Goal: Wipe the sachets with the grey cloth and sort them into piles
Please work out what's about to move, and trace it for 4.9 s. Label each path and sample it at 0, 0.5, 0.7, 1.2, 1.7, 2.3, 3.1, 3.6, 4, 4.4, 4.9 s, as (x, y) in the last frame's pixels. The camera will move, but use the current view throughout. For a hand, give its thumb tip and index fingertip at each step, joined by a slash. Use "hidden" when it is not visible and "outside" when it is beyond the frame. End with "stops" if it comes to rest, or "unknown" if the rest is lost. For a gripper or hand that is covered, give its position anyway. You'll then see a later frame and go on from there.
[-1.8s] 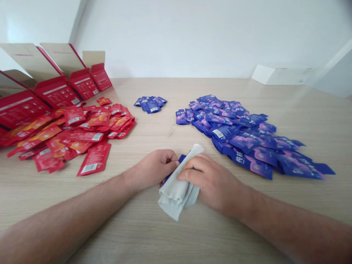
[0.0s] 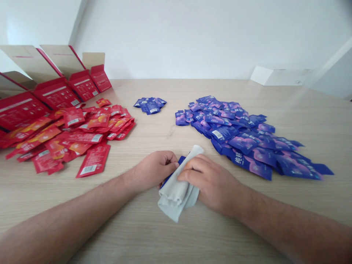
grey cloth: (179, 186) (177, 194) (179, 187) (177, 192) (177, 191) (177, 195) (179, 186) (179, 190) (178, 195) (178, 190) (182, 184)

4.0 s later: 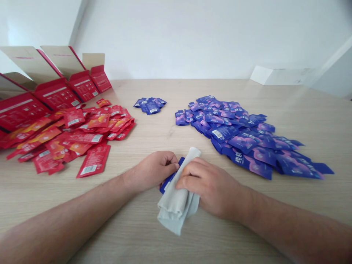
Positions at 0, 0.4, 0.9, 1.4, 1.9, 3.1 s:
grey cloth: (178, 194) (178, 189) (182, 183) (178, 190) (181, 186) (180, 186)

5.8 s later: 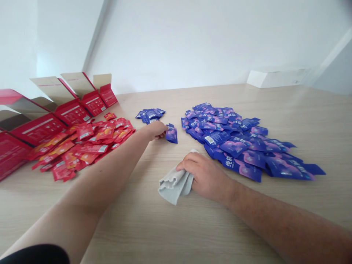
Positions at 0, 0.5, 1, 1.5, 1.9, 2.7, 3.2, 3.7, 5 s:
grey cloth: (177, 182) (175, 181) (177, 176) (176, 179) (174, 183) (172, 192) (174, 185) (175, 183) (178, 177)
blue-purple sachet: (172, 133) (171, 168) (170, 183) (168, 180) (168, 180) (166, 181) (166, 180) (167, 180) (168, 185)
left hand: (170, 131)/(167, 133) (172, 168)/(169, 170) (173, 170)/(172, 175) stops
right hand: (186, 173)/(177, 171) (184, 176)/(175, 172) (183, 174)/(176, 170) (181, 180)/(174, 177) (179, 182)/(173, 180) (178, 187)/(172, 186) (180, 182)/(173, 181) (181, 181)/(174, 179) (185, 177)/(177, 174)

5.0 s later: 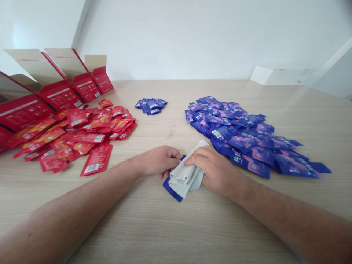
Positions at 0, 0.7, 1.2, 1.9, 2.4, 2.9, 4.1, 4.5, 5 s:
grey cloth: (186, 172) (186, 172) (185, 176) (185, 175) (183, 184) (185, 174) (184, 180) (182, 185) (182, 189)
right hand: (194, 172)/(185, 168) (193, 171)/(186, 168) (192, 174)/(185, 172) (192, 174)/(184, 172) (190, 179)/(183, 177) (192, 174)/(185, 170) (190, 177)/(184, 175) (189, 181)/(182, 179) (188, 184)/(182, 182)

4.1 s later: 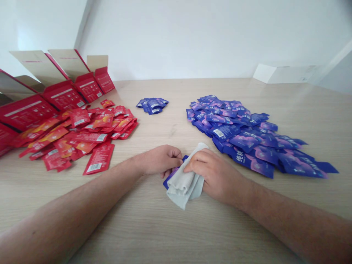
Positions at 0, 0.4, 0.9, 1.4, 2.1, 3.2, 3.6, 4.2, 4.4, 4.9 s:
grey cloth: (185, 179) (183, 184) (183, 188) (186, 173) (185, 179) (181, 182) (184, 176) (182, 186) (185, 175) (184, 181)
right hand: (191, 176)/(185, 174) (191, 180)/(183, 178) (190, 183)/(183, 181) (193, 174)/(185, 171) (192, 178)/(184, 176) (190, 181)/(180, 177) (190, 177)/(182, 175) (188, 183)/(180, 181) (192, 176)/(182, 174) (193, 177)/(182, 176)

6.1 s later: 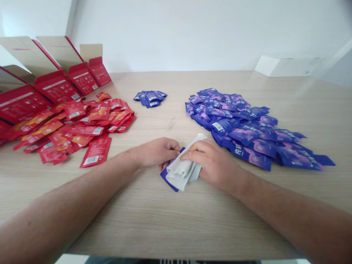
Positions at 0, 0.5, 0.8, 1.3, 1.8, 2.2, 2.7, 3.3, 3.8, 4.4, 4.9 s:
grey cloth: (184, 165) (190, 156) (199, 144) (198, 145) (194, 152) (188, 161) (176, 189) (180, 175) (177, 188) (178, 184) (178, 188)
blue-purple sachet: (173, 172) (172, 167) (155, 144) (160, 162) (164, 168) (173, 176) (172, 170) stops
left hand: (181, 158)/(178, 161) (178, 152)/(173, 155) (157, 136)/(151, 140) (169, 146)/(157, 146) (175, 163)/(171, 158) (173, 163)/(173, 164) (183, 159)/(178, 164) stops
right hand: (190, 166)/(179, 163) (200, 151)/(188, 145) (206, 146)/(195, 139) (206, 147)/(195, 140) (202, 151)/(191, 146) (197, 156)/(186, 151) (182, 183)/(175, 182) (185, 175)/(178, 172) (183, 182)/(175, 181) (184, 180)/(177, 178) (183, 184)/(176, 181)

